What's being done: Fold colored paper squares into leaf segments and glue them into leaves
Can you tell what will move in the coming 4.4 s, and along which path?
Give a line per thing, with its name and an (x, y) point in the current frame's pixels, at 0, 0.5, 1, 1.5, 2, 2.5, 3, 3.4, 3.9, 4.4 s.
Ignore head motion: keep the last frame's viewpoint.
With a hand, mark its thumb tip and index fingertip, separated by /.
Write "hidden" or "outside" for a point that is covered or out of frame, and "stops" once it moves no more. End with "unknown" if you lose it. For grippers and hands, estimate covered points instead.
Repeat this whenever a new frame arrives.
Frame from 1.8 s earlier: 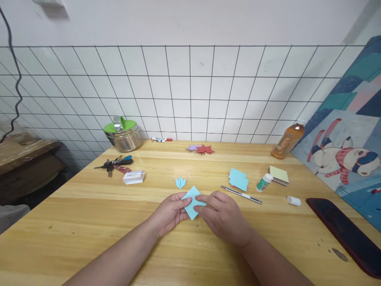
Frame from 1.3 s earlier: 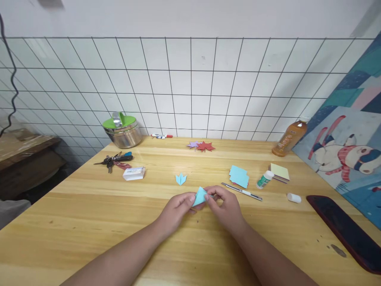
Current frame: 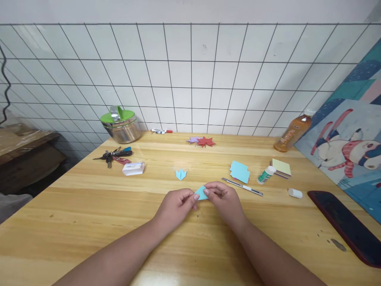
light blue paper square: (201, 193) (201, 195) (199, 198) (200, 190) (197, 189) (201, 190) (202, 191) (212, 183) (199, 194) (202, 191)
left hand: (198, 196)/(196, 208) (198, 196)/(196, 208) (200, 201)/(197, 211) (196, 195)/(195, 205) (196, 193)/(194, 203) (200, 196)/(199, 203) (201, 197)/(200, 204) (191, 188)/(194, 194) (203, 201)/(202, 210) (199, 199)/(200, 206)
right hand: (204, 190)/(203, 188) (203, 192)/(202, 191) (202, 193)/(202, 193) (197, 197)/(196, 196) (206, 188)/(208, 192) (199, 195)/(204, 198) (203, 193)/(209, 198) (213, 185)/(221, 192) (200, 197)/(206, 202) (203, 194)/(211, 200)

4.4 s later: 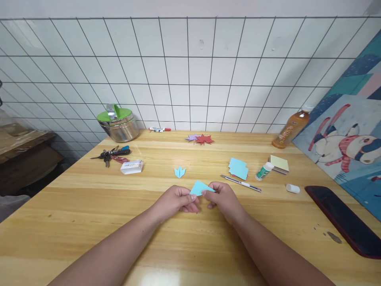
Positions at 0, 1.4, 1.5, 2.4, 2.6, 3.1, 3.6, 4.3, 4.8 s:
left hand: (198, 196)/(198, 203) (197, 193)/(198, 201) (197, 193)/(198, 201) (191, 183)/(195, 190) (188, 180)/(196, 185) (197, 193)/(199, 187) (197, 191)/(200, 198) (201, 202)/(203, 197) (202, 195)/(200, 199)
right hand: (201, 192)/(210, 197) (205, 191)/(196, 182) (205, 192)/(196, 185) (207, 191)/(201, 192) (207, 195)/(197, 196) (202, 193)/(201, 190) (202, 187)/(204, 190) (205, 184)/(209, 188) (203, 186)/(207, 190)

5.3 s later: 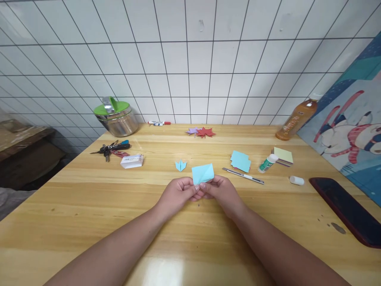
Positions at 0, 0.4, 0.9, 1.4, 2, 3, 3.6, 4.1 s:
light blue paper square: (203, 174) (203, 175) (201, 176) (200, 179) (200, 178) (199, 181) (219, 165) (206, 172)
left hand: (202, 186)/(201, 190) (203, 188)/(203, 191) (206, 189)/(208, 189) (203, 189)/(203, 194) (203, 189)/(202, 192) (202, 189)/(200, 196) (197, 183)/(196, 188) (198, 179)/(202, 181)
right hand: (200, 185)/(199, 185) (202, 183)/(203, 187) (200, 184)/(206, 188) (202, 183)/(205, 187) (203, 180)/(206, 188) (198, 187)/(199, 187) (219, 169)/(221, 174) (206, 176)/(205, 176)

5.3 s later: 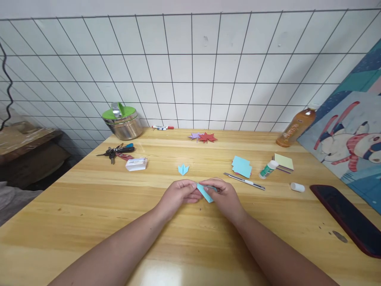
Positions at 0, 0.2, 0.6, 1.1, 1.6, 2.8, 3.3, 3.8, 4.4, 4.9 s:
light blue paper square: (205, 192) (205, 193) (205, 194) (204, 196) (204, 196) (206, 196) (206, 196) (206, 199) (206, 201) (197, 180)
left hand: (198, 185)/(200, 189) (198, 185)/(200, 189) (198, 186)/(199, 190) (200, 188)/(199, 194) (200, 190)/(199, 195) (198, 190)/(197, 193) (198, 189)/(198, 198) (197, 196)/(195, 201) (198, 195)/(199, 201) (186, 180)/(184, 187)
right hand: (205, 188)/(200, 184) (208, 190)/(198, 187) (205, 191)/(199, 189) (203, 187)/(202, 192) (203, 190)/(203, 194) (206, 191)/(204, 194) (204, 191)/(203, 194) (203, 193)/(201, 196) (203, 196)/(201, 199) (216, 183)/(215, 185)

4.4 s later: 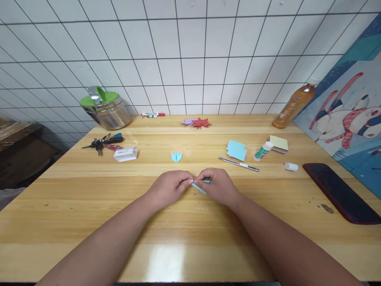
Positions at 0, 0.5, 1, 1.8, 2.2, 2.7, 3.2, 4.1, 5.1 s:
light blue paper square: (201, 186) (190, 167) (205, 167) (212, 164) (207, 167) (206, 170) (194, 181) (195, 183) (194, 185)
left hand: (192, 181)/(194, 187) (178, 167)/(177, 174) (195, 174)/(193, 180) (192, 173)/(192, 178) (197, 176)/(196, 179) (195, 178)/(196, 179) (193, 175)/(189, 175) (194, 176)/(191, 174) (195, 175)/(192, 179)
right hand: (197, 181)/(195, 184) (210, 168)/(209, 170) (200, 169)/(202, 170) (208, 165)/(211, 167) (203, 169)/(206, 170) (201, 173)/(202, 174) (196, 178)/(197, 179) (198, 175)/(197, 173) (200, 171)/(197, 178)

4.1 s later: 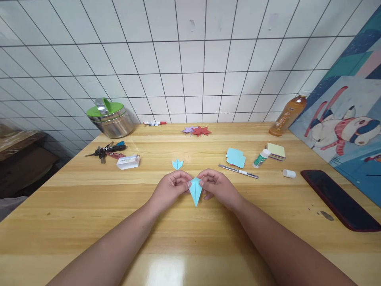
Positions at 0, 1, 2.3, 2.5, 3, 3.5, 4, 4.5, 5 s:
left hand: (195, 183)/(192, 182) (195, 182)/(193, 187) (195, 186)/(194, 188) (196, 188)/(196, 191) (198, 189)/(198, 190) (199, 189)/(199, 194) (194, 181)/(194, 188) stops
right hand: (198, 182)/(198, 180) (200, 178)/(197, 185) (200, 182)/(198, 181) (198, 185)/(193, 185) (199, 187)/(197, 189) (198, 189)/(199, 190) (200, 183)/(199, 188) stops

